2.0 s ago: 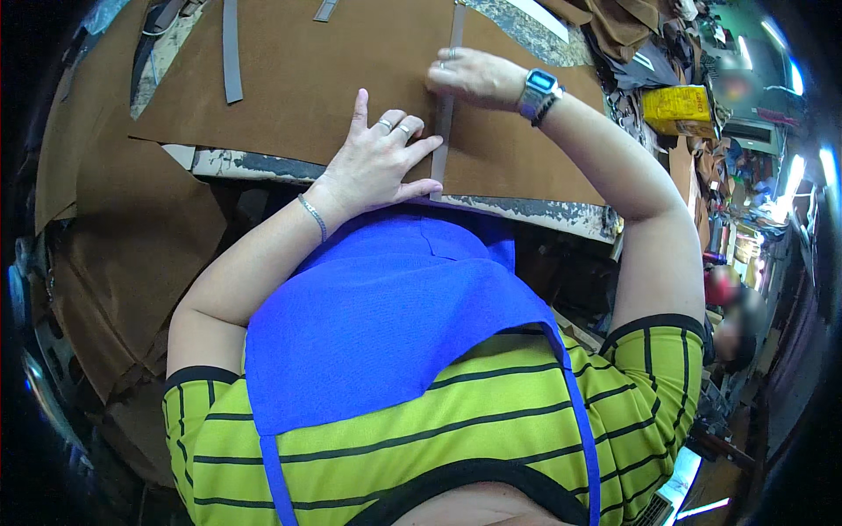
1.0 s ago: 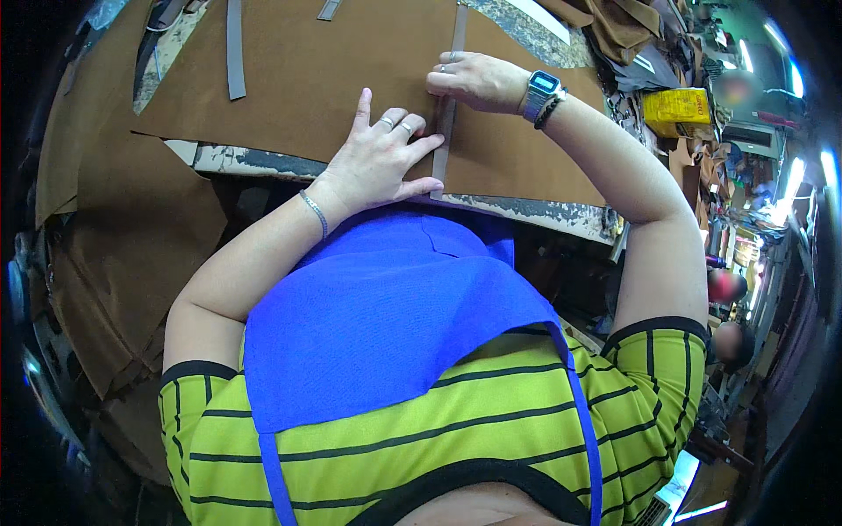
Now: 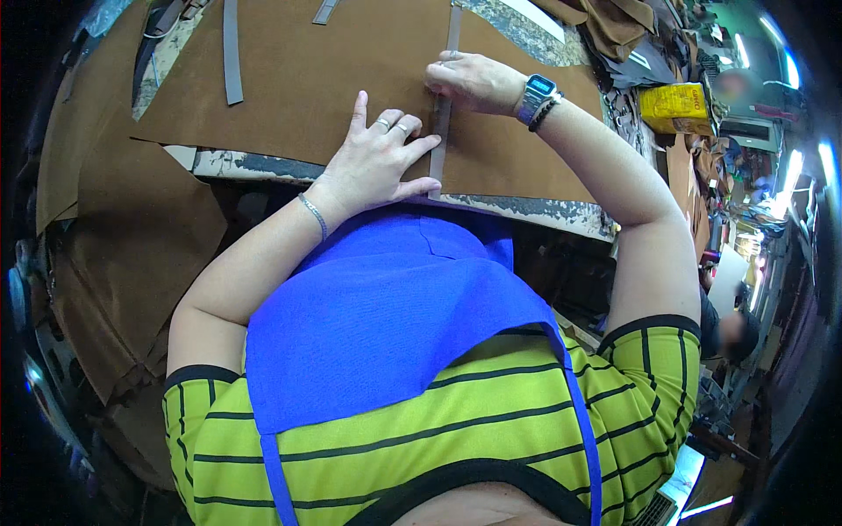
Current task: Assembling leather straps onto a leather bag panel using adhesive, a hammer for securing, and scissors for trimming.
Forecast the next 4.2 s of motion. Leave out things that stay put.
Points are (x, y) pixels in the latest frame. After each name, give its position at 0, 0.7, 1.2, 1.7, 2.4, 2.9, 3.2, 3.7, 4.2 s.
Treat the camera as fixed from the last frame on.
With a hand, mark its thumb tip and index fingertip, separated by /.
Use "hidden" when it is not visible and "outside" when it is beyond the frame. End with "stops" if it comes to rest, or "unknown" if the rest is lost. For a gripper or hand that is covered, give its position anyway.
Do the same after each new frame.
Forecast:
left hand: (436, 185)/(432, 138) (434, 184)/(432, 138) (433, 185)/(432, 137) (426, 184)/(430, 139) (433, 161)/(430, 95) (428, 155)/(424, 100) (429, 158)/(421, 105) (432, 157)/(425, 111) (432, 158)/(425, 112)
right hand: (442, 96)/(434, 87) (440, 96)/(432, 89) (434, 109)/(430, 101) (493, 85)/(499, 61) (478, 148)/(482, 142) (477, 128)/(477, 120) (433, 88)/(428, 84) (432, 93)/(426, 84) (440, 86)/(431, 78)

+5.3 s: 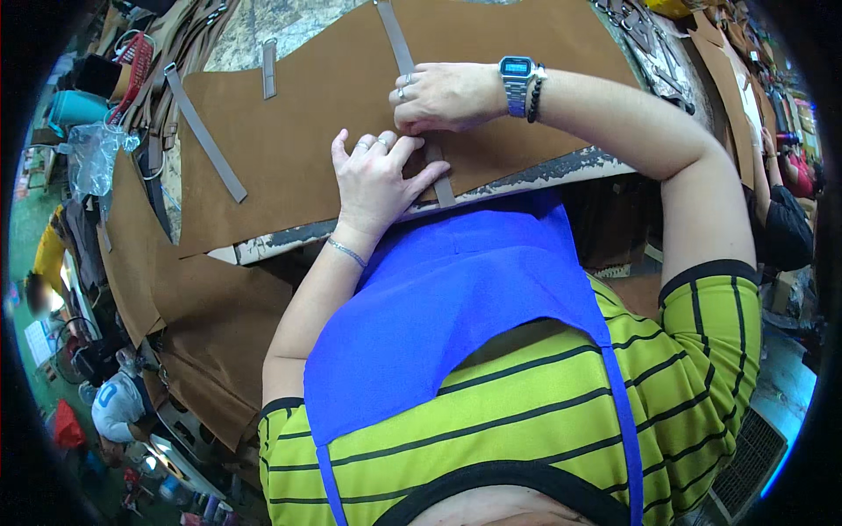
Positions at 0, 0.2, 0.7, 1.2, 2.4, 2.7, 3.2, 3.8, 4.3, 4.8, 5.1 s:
flat brown leather panel with center strap: (408, 105) (408, 105) (408, 105) (408, 105) (408, 105) (408, 105) (408, 105) (417, 93) (403, 70) (236, 230) (194, 294)
leather strap with metal ring: (201, 137) (201, 137) (201, 137) (201, 137) (196, 121) (160, 153) (213, 124) stops
left hand: (440, 166)/(414, 148) (440, 164)/(416, 119) (441, 162)/(414, 107) (438, 169)/(414, 128) (214, 144)/(182, 150) (163, 159)/(153, 154) (435, 148)/(401, 100) (226, 152)/(186, 165) (96, 233)/(85, 218) unknown
right hand: (413, 120)/(411, 115) (436, 45)/(434, 41) (425, 97)/(424, 86) (401, 96)/(397, 90) (648, 52)/(658, 48) (600, 68)/(625, 57) (465, 122)/(469, 79) (607, 67)/(626, 59) outside (365, 482)/(308, 460) unknown

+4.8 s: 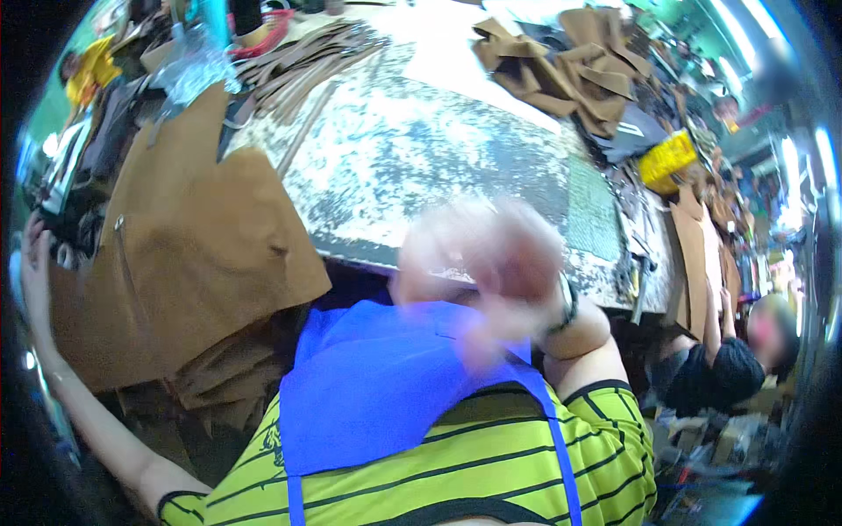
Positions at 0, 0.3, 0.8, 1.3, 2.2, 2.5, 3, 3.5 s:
flat brown leather panel with center strap: (275, 215) (185, 247) stops
crumpled brown leather panel: (524, 68) (524, 68) (524, 68) (524, 68) (508, 60) (469, 139) (471, 168) (478, 160)
right hand: (466, 339)/(446, 290) (710, 525)/outside outside (560, 186)/(558, 179) (540, 68)/(541, 67) (474, 179)/(476, 167) (518, 151)/(514, 133) (512, 149)/(514, 142)

